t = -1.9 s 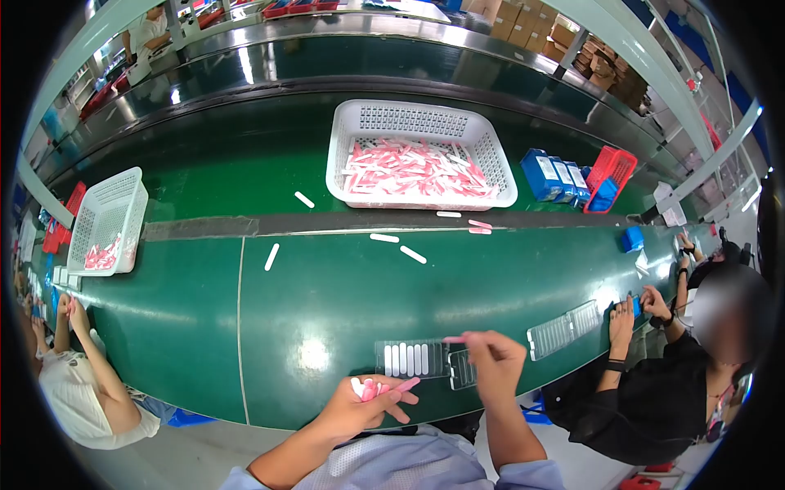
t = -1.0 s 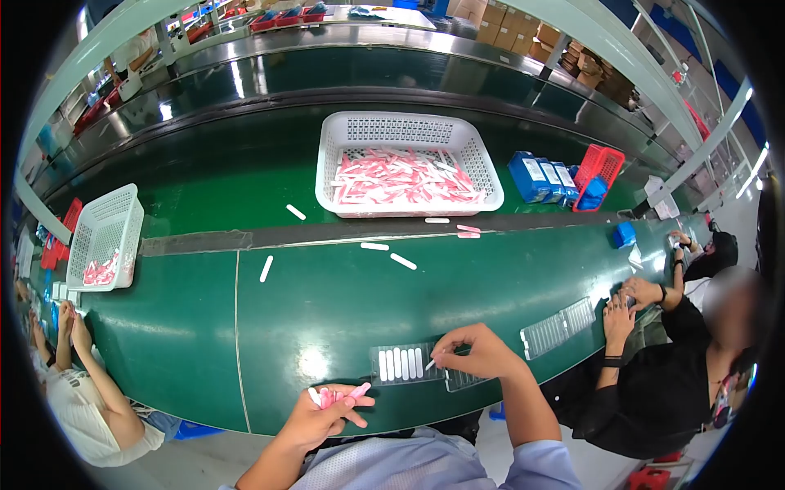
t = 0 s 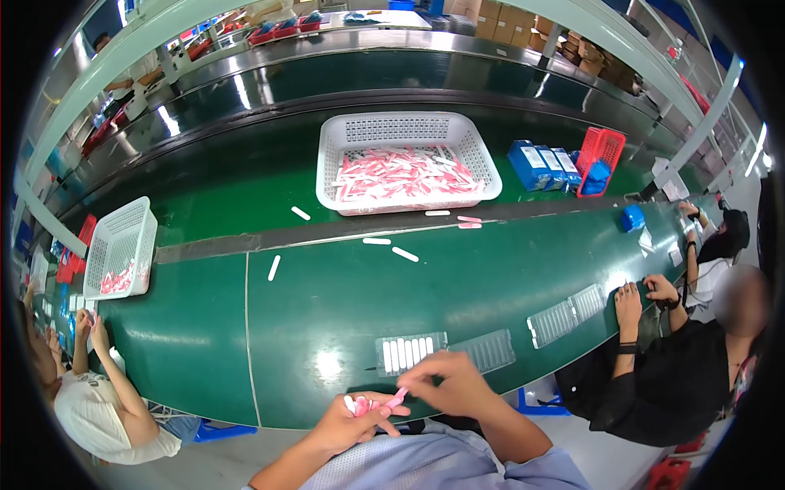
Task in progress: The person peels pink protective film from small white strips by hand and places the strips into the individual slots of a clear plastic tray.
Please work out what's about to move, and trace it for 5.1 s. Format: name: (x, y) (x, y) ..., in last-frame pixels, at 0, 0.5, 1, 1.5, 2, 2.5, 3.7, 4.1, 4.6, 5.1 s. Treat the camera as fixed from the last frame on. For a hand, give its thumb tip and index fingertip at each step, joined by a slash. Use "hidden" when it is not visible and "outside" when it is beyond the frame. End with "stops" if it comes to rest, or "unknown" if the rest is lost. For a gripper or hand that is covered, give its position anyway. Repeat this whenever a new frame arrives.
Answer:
bunch of pink and white strips: (361, 405) (360, 411) (378, 402) (358, 392) (356, 398) (396, 394) (365, 400) (363, 397) (354, 385) (362, 374)
small pink and white strip: (399, 396) (437, 344) (437, 351) stops
small pink and white strip: hidden hidden (408, 401) (514, 322) (466, 360) stops
small pink and white strip: hidden hidden hidden hidden hidden hidden (539, 332) (531, 336) (490, 349) (471, 359)
left hand: (386, 408)/(397, 400) (383, 411)/(393, 403) (404, 407)/(410, 403) (387, 394)/(392, 391) (381, 404)/(386, 398) (426, 403)/(435, 396) (394, 401)/(394, 410) (390, 398)/(390, 406) (381, 384)/(376, 381) (390, 380)/(379, 357)
right hand: (399, 392)/(403, 391) (440, 368)/(444, 362) (410, 411)/(409, 397) (534, 321)/(526, 324) (470, 378)/(470, 362) (454, 395)/(454, 376) (551, 338)/(545, 349) (543, 342)/(538, 349) (490, 355)/(493, 353) (474, 389)/(477, 372)

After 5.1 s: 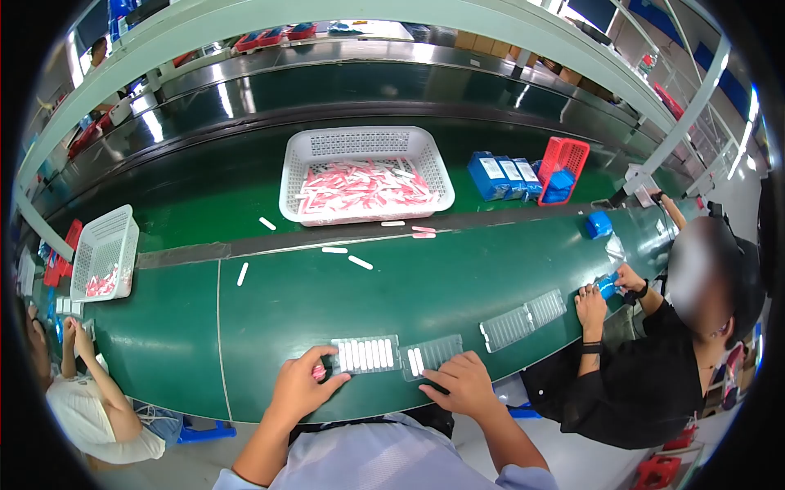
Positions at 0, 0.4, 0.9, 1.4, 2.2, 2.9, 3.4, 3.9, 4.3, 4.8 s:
bunch of pink and white strips: (318, 371) (342, 384) (343, 327) (444, 307) (280, 374) hidden hidden (328, 396) (336, 410) (331, 416)
clear slotted plastic tray: (365, 354) (366, 355) (367, 315) (472, 275) (472, 275) (472, 275) hidden hidden hidden hidden
clear slotted plastic tray: (432, 356) (428, 359) (429, 355) (432, 354) (407, 355) stops
clear slotted plastic tray: (505, 328) (505, 328) (505, 328) (505, 328) (504, 327) (476, 340) (448, 351) stops
clear slotted plastic tray: (546, 307) (546, 307) (546, 307) (546, 307) (552, 306) (527, 321) (504, 333) stops
small pink and white strip: (375, 353) (375, 354) (375, 314) hidden hidden hidden hidden hidden hidden hidden
small pink and white strip: (389, 353) (389, 353) (387, 312) hidden hidden hidden hidden hidden hidden hidden
small pink and white strip: (412, 363) (412, 363) (412, 363) (409, 357) (384, 361) stops
small pink and white strip: (420, 360) (418, 359) (418, 359) (419, 358) (391, 359) stops
left hand: (343, 378)/(333, 357) (353, 380)/(355, 359) (360, 340)/(348, 304) (464, 319)/(458, 299) (276, 373)/(300, 361) (303, 379)/(322, 394) (271, 399)/(296, 407) (341, 402)/(356, 378) (346, 413)/(358, 383) (344, 413)/(359, 395)
right hand: (424, 389)/(425, 373) (425, 378)/(435, 342) (424, 375)/(437, 339) (433, 373)/(457, 336) (500, 323)/(537, 305) (478, 281)/(486, 253) (442, 364)/(455, 352) (373, 394)/(373, 384) (361, 404)/(362, 395) (356, 410)/(347, 403)

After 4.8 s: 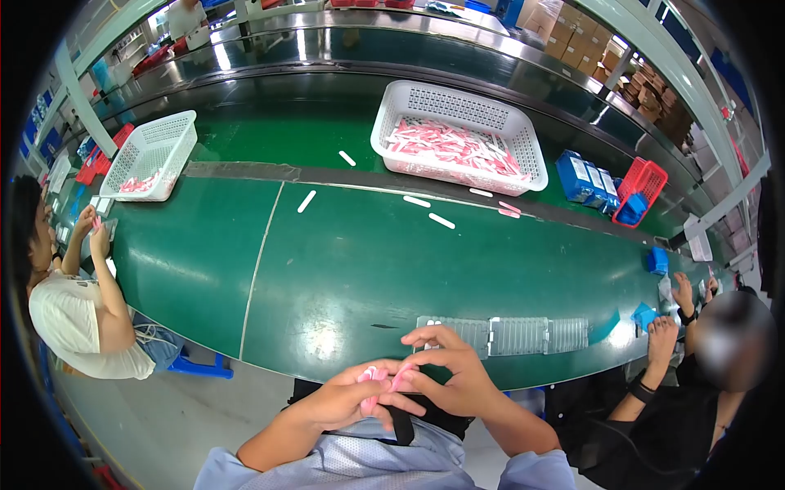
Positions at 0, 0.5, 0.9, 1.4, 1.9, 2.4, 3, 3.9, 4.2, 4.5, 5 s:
bunch of pink and white strips: (370, 382) (384, 389) (379, 376) (375, 376) (388, 381) (383, 378) (380, 377) (385, 385) (385, 385) (387, 383) (414, 393)
small pink and white strip: (399, 379) (408, 381) (452, 344) (443, 334) stops
small pink and white strip: hidden hidden (397, 371) (393, 372) (458, 328) (448, 337) (451, 333) (457, 332) stops
left hand: (391, 381)/(410, 364) (404, 389)/(425, 378) (391, 381)/(410, 363) (384, 376)/(407, 361) (404, 386)/(422, 372) (398, 381)/(415, 367) (394, 378)/(412, 364) (400, 388)/(418, 375) (400, 388)/(418, 375) (401, 388)/(421, 368) (429, 394)/(444, 360)
right hand: (406, 380)/(399, 369) (423, 371)/(419, 358) (456, 343)/(456, 339) (443, 337)/(448, 307) (460, 334)/(461, 328) (443, 347)/(442, 326) (451, 358)/(459, 339) (462, 338)/(461, 334) (452, 332)/(444, 319) (443, 357)/(442, 336) (442, 385)/(445, 380)

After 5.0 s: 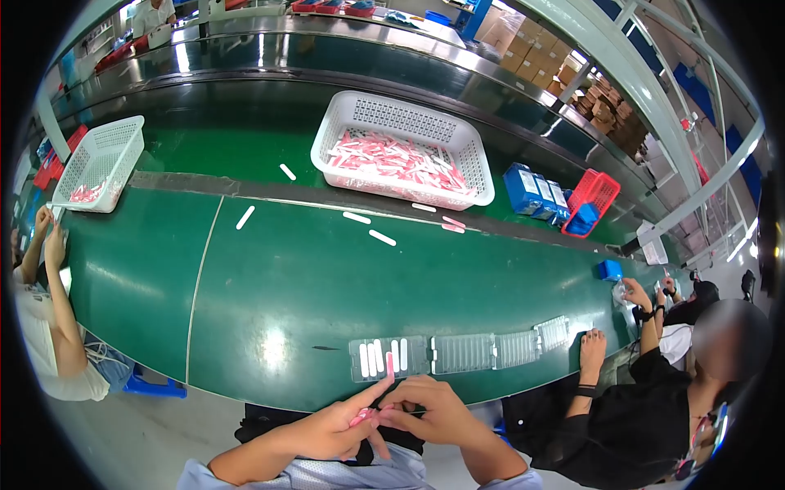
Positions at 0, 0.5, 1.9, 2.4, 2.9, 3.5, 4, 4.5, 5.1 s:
bunch of pink and white strips: (362, 416) (358, 402) hidden hidden hidden (365, 391) (350, 397) (336, 383) (298, 430)
small pink and white strip: (390, 366) (390, 366) (378, 379) (378, 365) hidden hidden hidden hidden hidden
small pink and white strip: hidden (421, 355) (424, 326) (427, 336) (446, 314) (428, 334) (391, 348) (386, 324) (386, 324)
small pink and white strip: hidden hidden hidden hidden hidden (346, 355) (345, 360) (348, 368) (330, 380)
left hand: (376, 417)/(389, 382) (373, 398)/(376, 389) (359, 383)/(368, 385) (356, 366)/(366, 370) (359, 371)/(364, 357) (384, 387)/(383, 365) (375, 395)/(376, 371) (344, 377)/(338, 377) (324, 441)/(317, 439)
right hand: (389, 407)/(391, 402) (437, 354)/(433, 356) (438, 329)/(443, 328) (442, 332)/(441, 331) (457, 318)/(462, 320) (446, 332)/(446, 337) (396, 357)/(387, 343) (400, 334)/(396, 319) (339, 395)/(351, 380)

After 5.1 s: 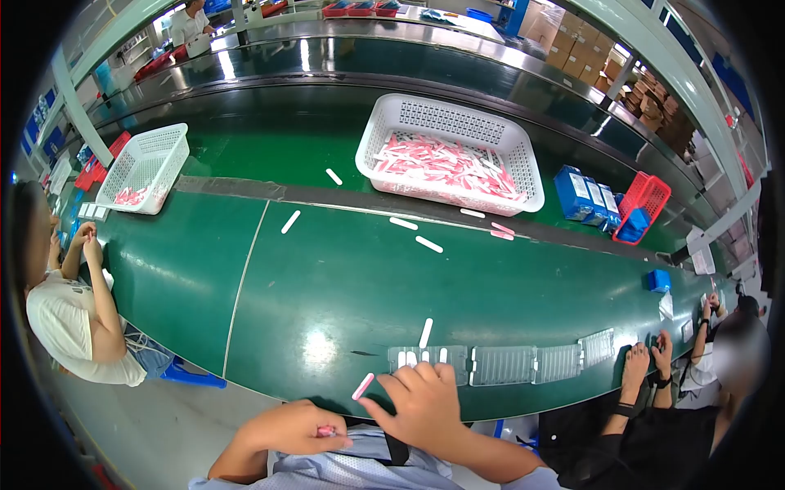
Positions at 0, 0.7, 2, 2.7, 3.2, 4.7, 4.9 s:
bunch of pink and white strips: (326, 431) (342, 407) (405, 386) (404, 391) (397, 384) (414, 414) (418, 398)
small pink and white strip: (426, 332) (451, 351) hidden hidden hidden hidden hidden
small pink and white strip: (363, 386) (388, 327) (388, 327) (412, 313) (432, 345) (434, 369) (434, 369)
small pink and white strip: hidden hidden hidden hidden hidden (478, 349) (470, 363)
left hand: (350, 444)/(343, 441) (370, 414)/(368, 407) (415, 379)/(411, 377) (418, 388)/(414, 375) (410, 390)/(416, 379) (417, 411)/(421, 402) (421, 400)/(430, 377)
right hand: (371, 401)/(384, 387) (469, 346)/(469, 345) (402, 332)/(407, 314) (404, 332)/(409, 322) (438, 349)/(435, 340) (485, 340)/(486, 340) (479, 356)/(482, 353)

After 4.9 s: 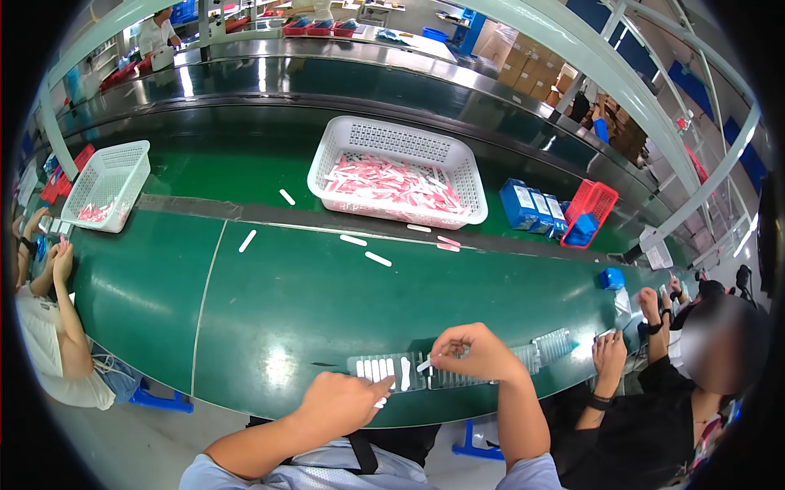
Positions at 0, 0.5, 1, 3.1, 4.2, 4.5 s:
bunch of pink and white strips: (380, 403) (391, 405) (388, 407) hidden (265, 400) (265, 406)
clear slotted plastic tray: (464, 371) (464, 371) (464, 371) hidden (278, 362) (278, 362)
right hand: (433, 359)/(436, 356) (417, 368)/(409, 344) (435, 356)/(437, 340) unknown

